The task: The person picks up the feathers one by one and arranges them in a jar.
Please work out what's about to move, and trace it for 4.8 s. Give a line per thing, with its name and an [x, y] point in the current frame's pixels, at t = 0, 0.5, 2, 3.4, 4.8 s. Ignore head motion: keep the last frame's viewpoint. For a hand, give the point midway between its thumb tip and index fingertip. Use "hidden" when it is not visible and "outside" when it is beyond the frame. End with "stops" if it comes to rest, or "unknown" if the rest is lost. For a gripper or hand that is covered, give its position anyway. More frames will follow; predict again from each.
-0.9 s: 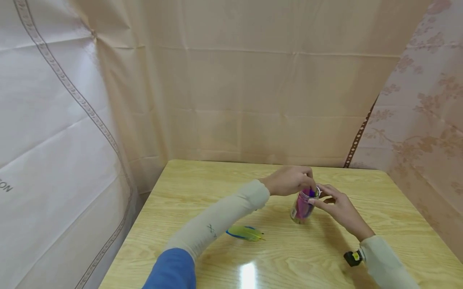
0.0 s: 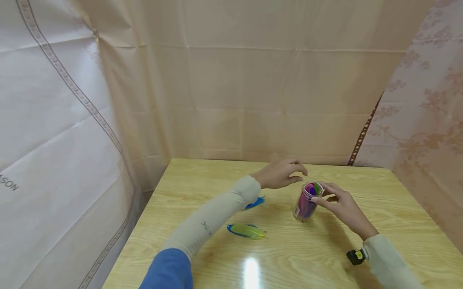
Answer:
slender blue feather: [254, 203] [254, 203] [249, 204] [250, 199] [250, 183]
left hand: [305, 179] [281, 181] [233, 203] [237, 194] [242, 176]

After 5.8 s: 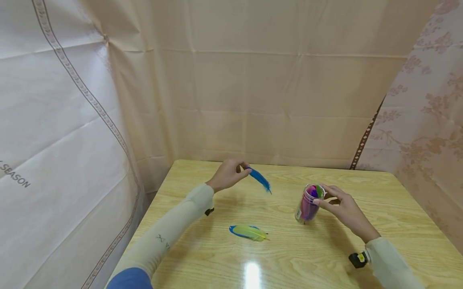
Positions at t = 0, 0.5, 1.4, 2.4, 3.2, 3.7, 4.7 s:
slender blue feather: [260, 179] [266, 177] [275, 173] [287, 172] [295, 171] [299, 167] [313, 182]
left hand: [252, 171] [258, 169] [266, 166] [278, 164] [288, 162] [290, 158] [305, 172]

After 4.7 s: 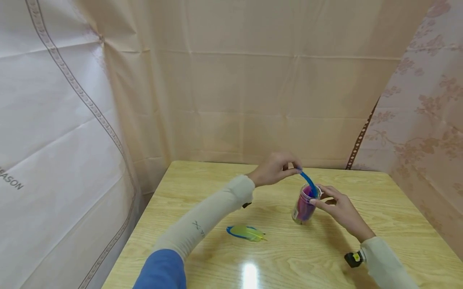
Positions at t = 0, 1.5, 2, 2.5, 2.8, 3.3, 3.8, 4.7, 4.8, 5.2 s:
slender blue feather: [310, 182] [309, 194] stops
left hand: [301, 172] [310, 189] [299, 183] [273, 187] [261, 193] [248, 204] [240, 223] [236, 232] [236, 232] [236, 228]

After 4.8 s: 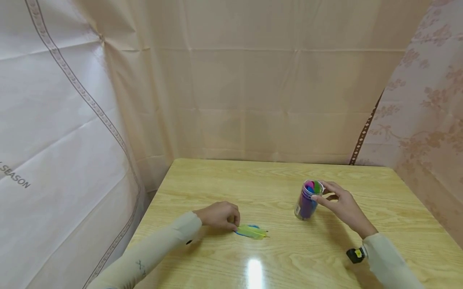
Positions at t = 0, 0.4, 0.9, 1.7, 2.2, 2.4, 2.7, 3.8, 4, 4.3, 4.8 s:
yellow feather: [252, 231] [252, 228] [252, 223] [252, 222] [253, 219] [253, 217] [252, 213] [258, 193] [260, 190] [263, 186] [270, 182]
broad blue feather: [246, 234] [245, 231] [245, 226] stops
left hand: [238, 229] [238, 225] [242, 219] [242, 216] [242, 215] [241, 214] [243, 209] [250, 190] [252, 188] [255, 184] [262, 179]

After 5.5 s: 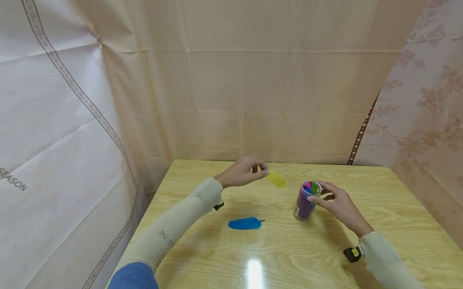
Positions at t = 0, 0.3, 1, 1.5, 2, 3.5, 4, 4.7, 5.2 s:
yellow feather: [276, 179] [281, 176] [291, 173] [299, 171] [307, 176] [313, 187] stops
left hand: [269, 174] [273, 171] [282, 168] [290, 166] [299, 170] [309, 184] [313, 187] [312, 186] [296, 182]

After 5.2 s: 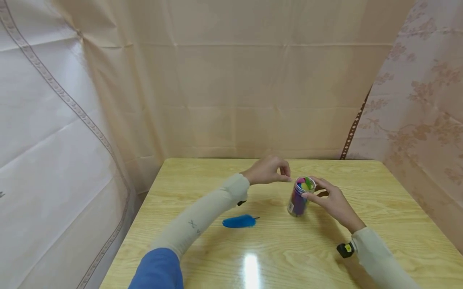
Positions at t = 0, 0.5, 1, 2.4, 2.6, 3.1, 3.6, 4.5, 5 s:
broad blue feather: [240, 222] [240, 222] [240, 222] [240, 222] [240, 222] [241, 221] [242, 222] [242, 217] [241, 207]
left hand: [290, 180] [272, 182] [256, 190] [230, 221] [230, 224] [228, 224] [228, 222] [231, 213] [232, 205]

